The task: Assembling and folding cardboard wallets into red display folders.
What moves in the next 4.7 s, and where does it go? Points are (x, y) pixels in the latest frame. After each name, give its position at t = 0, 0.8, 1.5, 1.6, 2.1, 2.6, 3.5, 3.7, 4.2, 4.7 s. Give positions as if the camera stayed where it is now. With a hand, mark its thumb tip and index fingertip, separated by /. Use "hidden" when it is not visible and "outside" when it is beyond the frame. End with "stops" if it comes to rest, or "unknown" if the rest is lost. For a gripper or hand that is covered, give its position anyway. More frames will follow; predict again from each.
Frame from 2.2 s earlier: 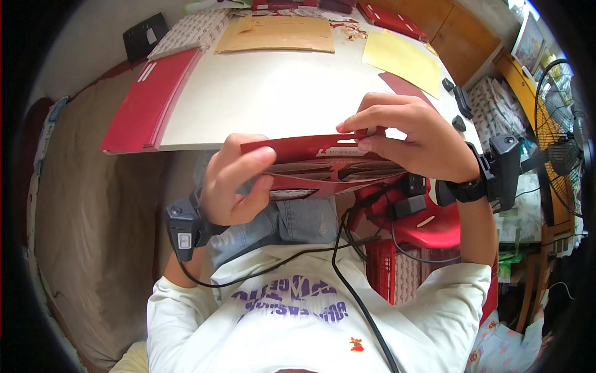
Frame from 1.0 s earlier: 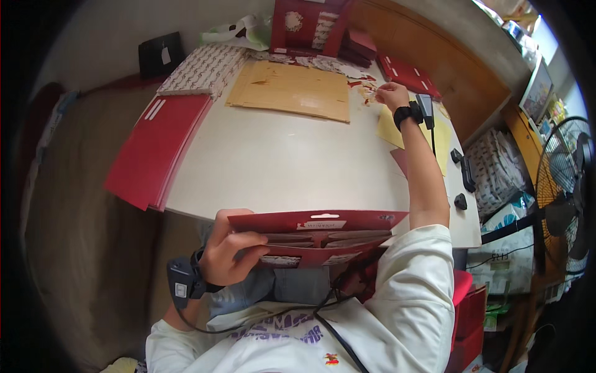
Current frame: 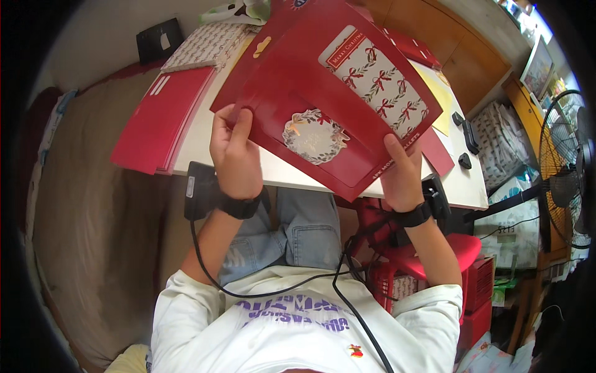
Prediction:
red cardboard display folder: (331, 98) (385, 74) (371, 59) (368, 66) (375, 62) (378, 100) (308, 157) stops
small thin red paper strip: hidden hidden hidden hidden (323, 170) (334, 165) (358, 155) (357, 153) hidden hidden
left hand: (241, 110)/(239, 106) (322, 108)/(321, 95) (335, 121)/(337, 102) (336, 121)/(339, 102) (338, 114)/(345, 107) (318, 189)/(325, 175) (345, 155)/(342, 146) (352, 160)/(348, 147) (316, 197)/(316, 174) (280, 173)/(276, 159)
right hand: (389, 135)/(391, 111) (439, 65)/outside (442, 59)/(481, 34) (438, 76)/(478, 57) (442, 65)/(442, 48) (434, 96)/(421, 88) (366, 162)/(360, 147) (364, 154)/(357, 146) (382, 58)/(389, 62) (374, 57)/(375, 63)

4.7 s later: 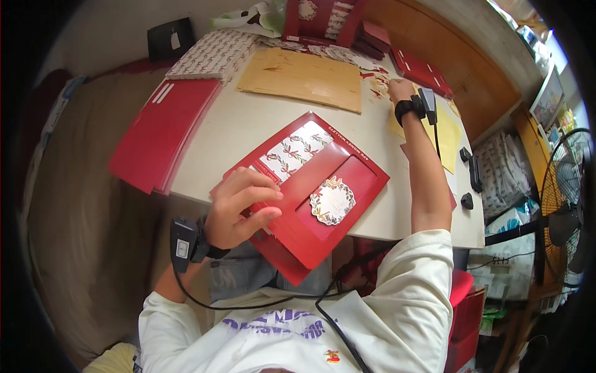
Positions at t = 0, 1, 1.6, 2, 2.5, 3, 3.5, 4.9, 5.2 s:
red cardboard display folder: (305, 189) (322, 190) (314, 182) (317, 187) (316, 187) (318, 186) (321, 186) (324, 191) (327, 189)
left hand: (279, 210)/(276, 196) (277, 228)/(290, 205) (293, 224)/(312, 197) (301, 232)/(314, 204) (300, 228)/(314, 219) (304, 236)/(314, 220) (308, 228)/(312, 201) (305, 232)/(306, 208) (287, 232)/(298, 208)
right hand: (388, 81)/(388, 86) (325, 248)/(336, 222) (334, 228)/(333, 207) (329, 238)/(331, 214) (334, 224)/(334, 224) (337, 226)/(340, 228) (339, 229)/(342, 228) (323, 228)/(321, 215) (326, 224)/(321, 215)

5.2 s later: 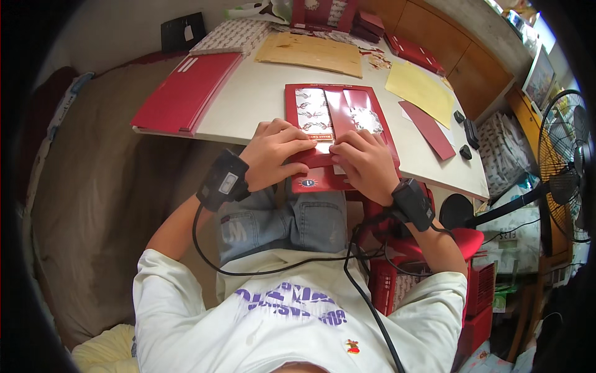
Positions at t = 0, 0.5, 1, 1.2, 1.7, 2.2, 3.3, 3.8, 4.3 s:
red cardboard display folder: (337, 132) (343, 130) (346, 130) (346, 130) (348, 129) (343, 130) (356, 125) (348, 133) (351, 127)
left hand: (303, 170)/(313, 145) (304, 162)/(315, 146) (298, 164)/(306, 147) (294, 164)/(301, 151) (298, 165)/(304, 152) (298, 163)/(302, 154) (311, 171)/(314, 163) (299, 177)/(301, 172) (307, 173)/(311, 161)
right hand: (339, 160)/(334, 150) (331, 159)/(325, 146) (323, 162)/(322, 143) (325, 161)/(325, 143) (322, 158)/(325, 141) (321, 160)/(324, 143) (327, 171)/(330, 156) (315, 175)/(318, 159) (325, 167)/(327, 151)

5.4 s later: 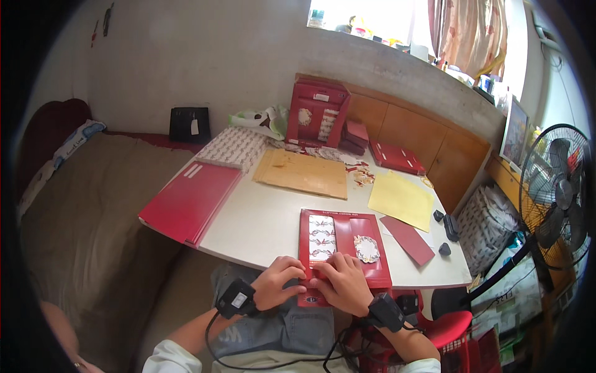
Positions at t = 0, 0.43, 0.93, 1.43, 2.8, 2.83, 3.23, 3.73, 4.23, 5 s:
red cardboard display folder: (341, 252) (340, 249) (344, 250) (347, 250) (334, 251) (335, 250) (330, 248) (325, 247) (321, 246) (319, 246)
left hand: (303, 293)/(304, 277) (297, 288)/(301, 275) (291, 277)/(301, 271) (309, 280)/(316, 262) (327, 281)/(328, 263) (327, 280)/(327, 263) (342, 287)/(344, 267) (339, 282)/(340, 269) (347, 286)/(348, 267) (349, 286)/(349, 273)
right hand: (313, 282)/(315, 266) (316, 288)/(315, 277) (315, 286)/(314, 271) (320, 281)/(320, 271) (353, 288)/(356, 266) (356, 289)/(359, 268) (352, 293)/(356, 270) (350, 286)/(352, 269) (358, 294)/(358, 269) (363, 287)/(363, 269)

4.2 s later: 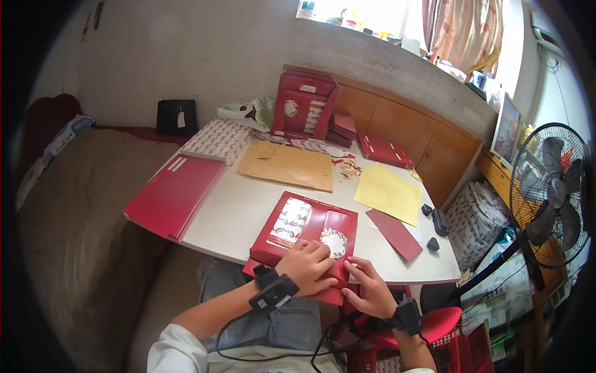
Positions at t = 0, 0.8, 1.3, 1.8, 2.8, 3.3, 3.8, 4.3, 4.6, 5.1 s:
left hand: (332, 282)/(333, 262) (334, 282)/(334, 269) (338, 281)/(336, 267) (338, 274)/(337, 267) (328, 275)/(336, 265) (298, 280)/(313, 268) (300, 279)/(306, 259) (300, 275)/(302, 261) (302, 274)/(304, 264) (310, 271)/(313, 261)
right hand: (343, 290)/(344, 265) (349, 283)/(349, 265) (351, 280)/(349, 265) (350, 279)/(347, 266) (350, 279)/(345, 265) (348, 281)/(343, 267) (337, 286)/(345, 266) (328, 278)/(337, 267) (331, 274)/(337, 265) (349, 279)/(343, 263)

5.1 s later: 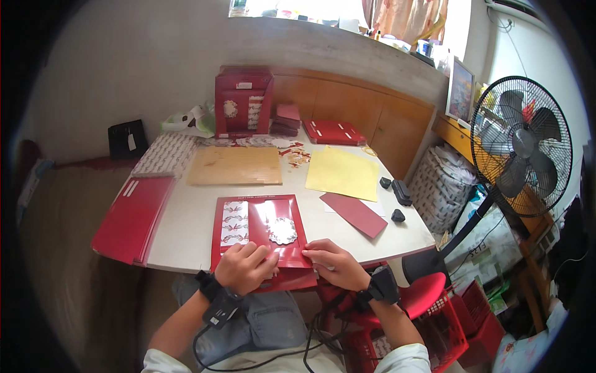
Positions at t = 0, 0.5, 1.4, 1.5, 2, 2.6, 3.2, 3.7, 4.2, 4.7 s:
red cardboard display folder: (259, 239) (256, 240) (257, 243) (256, 243) (262, 246) (270, 242) (273, 242) (278, 238) (271, 238) (277, 239)
left hand: (272, 267)/(273, 257) (295, 272)/(291, 263) (298, 270)/(294, 263) (294, 274)/(291, 264) (208, 286)/(212, 264) (226, 278)/(229, 265) (230, 277)/(237, 260) (237, 280)/(248, 268) (244, 285)/(246, 267) (268, 279)/(266, 258)
right hand: (315, 267)/(304, 253) (313, 266)/(305, 255) (309, 267)/(306, 253) (308, 268)/(304, 254) (316, 274)/(312, 257) (273, 276)/(268, 263) (278, 275)/(271, 264) (278, 283)/(268, 267) (289, 274)/(284, 254) (299, 275)/(296, 254)

